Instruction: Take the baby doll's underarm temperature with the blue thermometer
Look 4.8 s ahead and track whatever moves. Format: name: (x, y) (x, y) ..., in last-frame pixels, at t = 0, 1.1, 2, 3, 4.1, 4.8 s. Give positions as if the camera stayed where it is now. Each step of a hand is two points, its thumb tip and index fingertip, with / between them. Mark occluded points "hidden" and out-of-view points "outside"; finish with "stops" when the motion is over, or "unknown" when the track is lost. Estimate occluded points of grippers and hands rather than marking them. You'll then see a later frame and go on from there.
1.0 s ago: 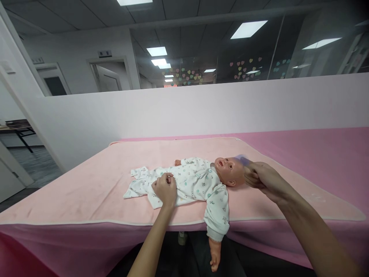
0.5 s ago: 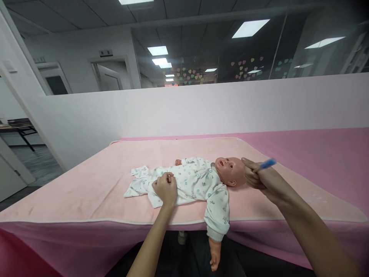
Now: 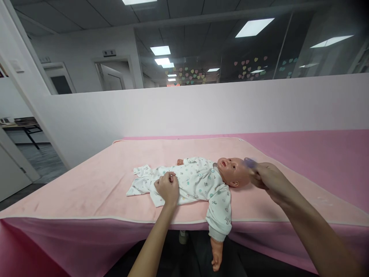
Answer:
blue-tipped thermometer: (251, 164) (258, 170) (236, 180) (261, 179) (258, 164) (233, 179)
right hand: (244, 159)/(263, 177) (248, 158)/(268, 177) (246, 158)/(266, 175) (252, 157)/(274, 176) (242, 157)/(261, 171) (241, 160)/(259, 173)

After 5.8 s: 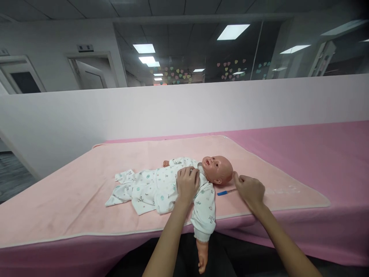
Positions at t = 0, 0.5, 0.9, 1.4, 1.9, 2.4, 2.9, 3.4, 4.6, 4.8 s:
left hand: (198, 174)/(199, 171) (191, 175)/(192, 171) (190, 174)/(191, 172) (190, 175)/(190, 168) (189, 175)/(190, 173) (191, 176)/(192, 173) (183, 174)/(185, 171) (178, 180)/(181, 176) (179, 177)/(180, 175) (178, 176)/(180, 175)
right hand: (233, 174)/(237, 184) (194, 176)/(188, 170) (194, 176)/(190, 168) (194, 173)/(192, 168) (195, 173)/(192, 171) (197, 173)/(195, 171) (198, 172)/(198, 171) (195, 175)/(191, 167) (184, 178)/(183, 176) (184, 178)/(183, 175)

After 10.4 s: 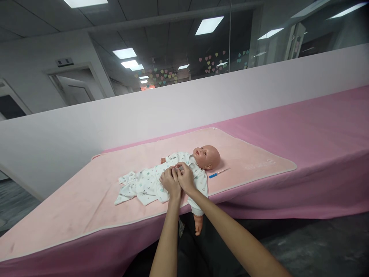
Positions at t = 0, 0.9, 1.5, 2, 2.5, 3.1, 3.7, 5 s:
left hand: (172, 169)/(175, 168) (165, 180)/(168, 177) (165, 179)/(168, 177) (166, 180)/(169, 178) (167, 180)/(166, 182) (168, 180)/(169, 182) (167, 180)/(168, 183) (161, 182)/(163, 180)
right hand: (180, 171)/(176, 167) (180, 173)/(176, 170) (171, 179)/(166, 172) (171, 179)/(168, 177) (171, 178)/(168, 178) (172, 177)/(170, 177) (172, 178)/(171, 177) (210, 167)/(207, 162)

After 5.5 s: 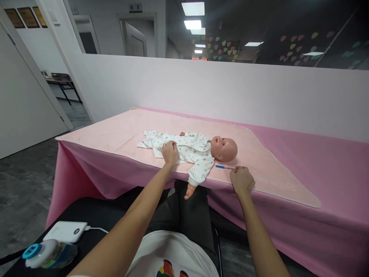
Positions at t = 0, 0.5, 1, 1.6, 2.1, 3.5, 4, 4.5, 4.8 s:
blue-tipped thermometer: (226, 168) (224, 167) (225, 167) (224, 166) (223, 167) (197, 133) hidden hidden hidden
left hand: (174, 145)/(177, 145) (194, 138)/(194, 136) (198, 146)/(198, 146) (197, 147)/(198, 145) (188, 134)/(188, 137) (194, 128)/(198, 130) unknown
right hand: (236, 170)/(236, 168) (239, 169)/(238, 170) (237, 169)/(238, 169) (238, 169)/(237, 169) (238, 169)/(235, 171) (204, 132)/(203, 133) unknown

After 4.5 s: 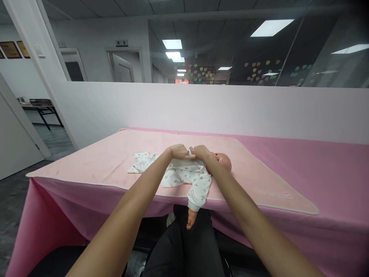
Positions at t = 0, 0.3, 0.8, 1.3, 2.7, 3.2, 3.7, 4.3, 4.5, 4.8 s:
left hand: (187, 155)/(191, 156) (171, 144)/(175, 144) (181, 169)/(187, 165) (172, 178)/(172, 177) (159, 165)/(161, 161) stops
right hand: (192, 152)/(192, 148) (204, 157)/(202, 159) (202, 166)/(202, 168) (202, 175)/(200, 169) (223, 151)/(220, 154) (223, 152)/(216, 156) unknown

